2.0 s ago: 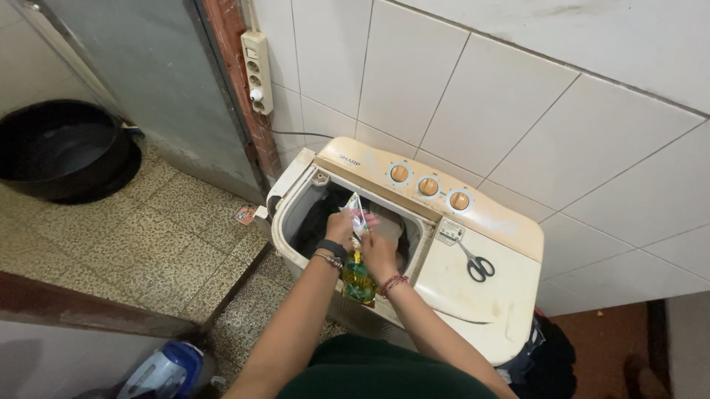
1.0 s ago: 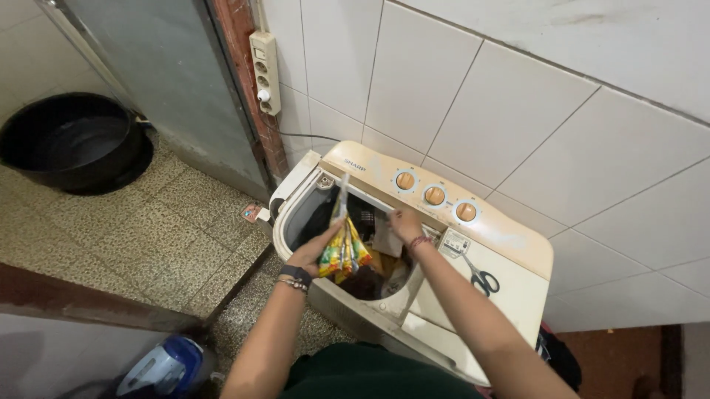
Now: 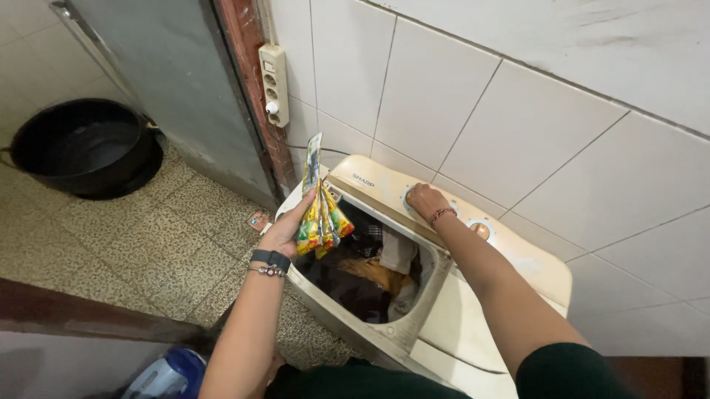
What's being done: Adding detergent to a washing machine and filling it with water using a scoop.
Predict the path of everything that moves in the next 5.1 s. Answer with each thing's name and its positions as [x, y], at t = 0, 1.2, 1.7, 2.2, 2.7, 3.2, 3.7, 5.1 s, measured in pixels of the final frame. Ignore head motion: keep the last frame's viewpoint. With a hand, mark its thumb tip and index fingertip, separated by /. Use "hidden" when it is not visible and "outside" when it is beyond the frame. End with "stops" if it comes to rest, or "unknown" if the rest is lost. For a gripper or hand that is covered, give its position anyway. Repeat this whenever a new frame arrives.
yellow detergent sachets: [319, 213] [328, 179] [328, 173] [297, 153] [190, 133] [94, 133] outside outside
orange wash timer knob: [413, 197] hidden [448, 203] [410, 180] [410, 180] [410, 180] hidden hidden
left hand: [312, 192]/[325, 189] [325, 160]/[337, 164] [327, 154]/[339, 161] [302, 148]/[309, 151] [196, 137]/[196, 132] [102, 135]/[38, 120] outside outside
right hand: [417, 199]/[419, 196] [459, 207]/[461, 199] [457, 203]/[446, 199] [309, 170]/[309, 167] [197, 174]/[213, 150] [131, 172]/[139, 144] outside outside

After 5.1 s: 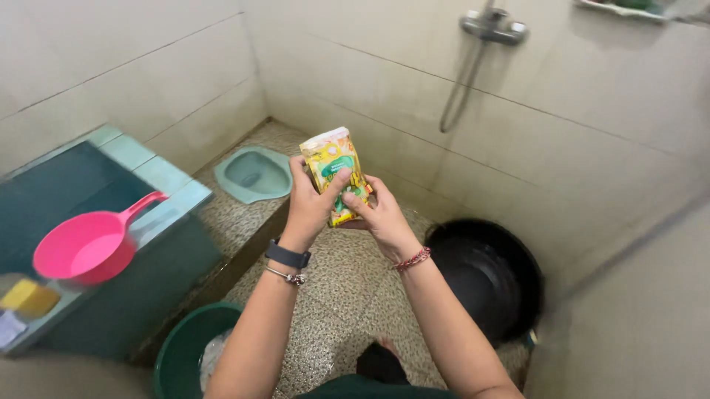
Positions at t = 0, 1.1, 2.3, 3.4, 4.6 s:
yellow detergent sachets: [336, 175] [145, 161] outside hidden hidden
pink water scoop: [87, 246] [87, 246] [87, 246] [87, 246] [83, 227]
left hand: [346, 173]/[319, 159] [125, 150]/[101, 171] outside outside outside
right hand: [349, 196]/[351, 179] [179, 158]/[159, 154] outside outside [125, 203]/[138, 198]

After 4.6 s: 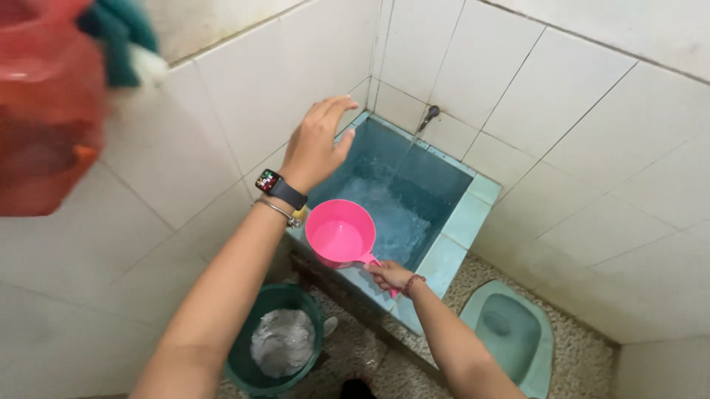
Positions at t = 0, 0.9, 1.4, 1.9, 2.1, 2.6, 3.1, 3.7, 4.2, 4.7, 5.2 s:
pink water scoop: [341, 233] [400, 234] [383, 201] [357, 209] [354, 213] [343, 223] stops
left hand: [350, 131]/[354, 105] [365, 107]/[367, 85] [356, 140]/[357, 120] [342, 182]/[343, 167] [339, 204]/[337, 191] [339, 231]/[342, 234] [331, 226]/[338, 230] [345, 235]/[343, 237] [334, 232]/[328, 231] [337, 231]/[334, 232] [345, 236]/[341, 237]
right hand: [366, 266]/[376, 273] [404, 255]/[402, 259] [395, 228]/[403, 237] [386, 241]/[398, 249] [384, 248]/[397, 255] [360, 222]/[360, 220] [337, 222]/[333, 226] [325, 230]/[323, 233] [340, 230]/[342, 229] [341, 211]/[330, 214] [329, 225]/[323, 228]

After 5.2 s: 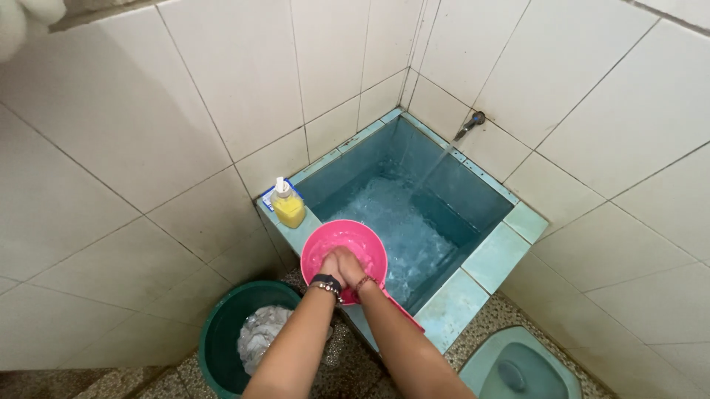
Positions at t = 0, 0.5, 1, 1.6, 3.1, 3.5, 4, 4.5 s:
left hand: [351, 260]/[347, 260] [332, 254]/[334, 249] [337, 251]/[336, 255] [337, 258]/[341, 262] [332, 254]/[329, 260] [337, 255]/[336, 258] [339, 259]/[338, 262] [342, 259]/[340, 264]
right hand: [334, 247]/[328, 248] [332, 267]/[325, 267] [339, 255]/[337, 259] [350, 246]/[348, 255] [347, 258]/[350, 258] [350, 258]/[349, 261] [350, 260]/[348, 258] [353, 257]/[352, 254]

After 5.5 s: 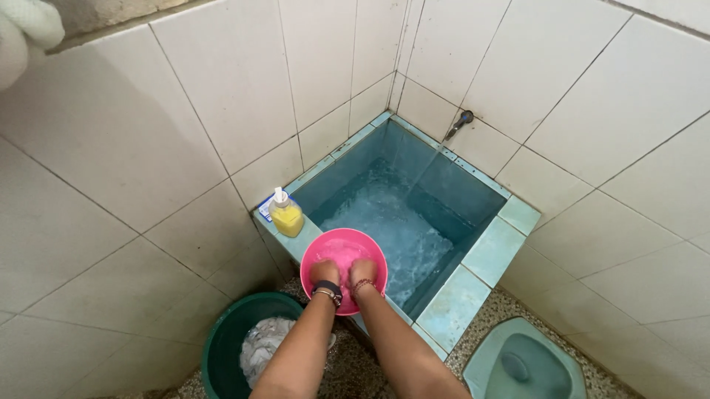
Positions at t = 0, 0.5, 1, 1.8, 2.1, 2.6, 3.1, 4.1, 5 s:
pink water scoop: [344, 269] [344, 269] [344, 269] [336, 251] [318, 268] [177, 354] outside outside outside
left hand: [329, 259]/[332, 265] [337, 258]/[336, 267] [333, 252]/[334, 249] [314, 274]/[309, 252] [294, 292]/[284, 270] [165, 388]/[140, 361] outside outside outside
right hand: [356, 261]/[350, 265] [352, 259]/[349, 268] [349, 250]/[349, 244] [361, 270]/[366, 288] [350, 283]/[357, 301] [243, 346]/[253, 363] outside outside outside

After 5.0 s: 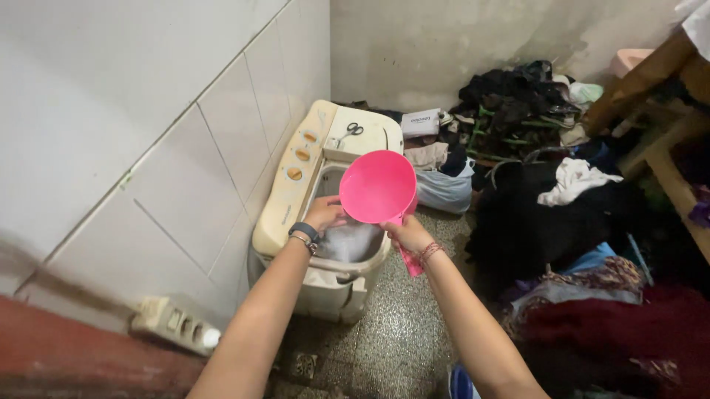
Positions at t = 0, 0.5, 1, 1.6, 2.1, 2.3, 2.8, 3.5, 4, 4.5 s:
pink water scoop: [378, 188] [393, 176] [390, 184] [416, 201] [432, 285] [429, 345] outside outside outside outside
left hand: [345, 208]/[345, 198] [350, 200]/[349, 190] [353, 200]/[350, 188] [377, 197]/[363, 189] [384, 267]/[384, 246] [376, 320]/[379, 295] outside/[354, 382] outside outside outside
right hand: [382, 224]/[385, 227] [398, 209]/[409, 198] [408, 225]/[409, 208] [417, 234]/[417, 240] [441, 339]/[442, 349] outside outside outside outside outside

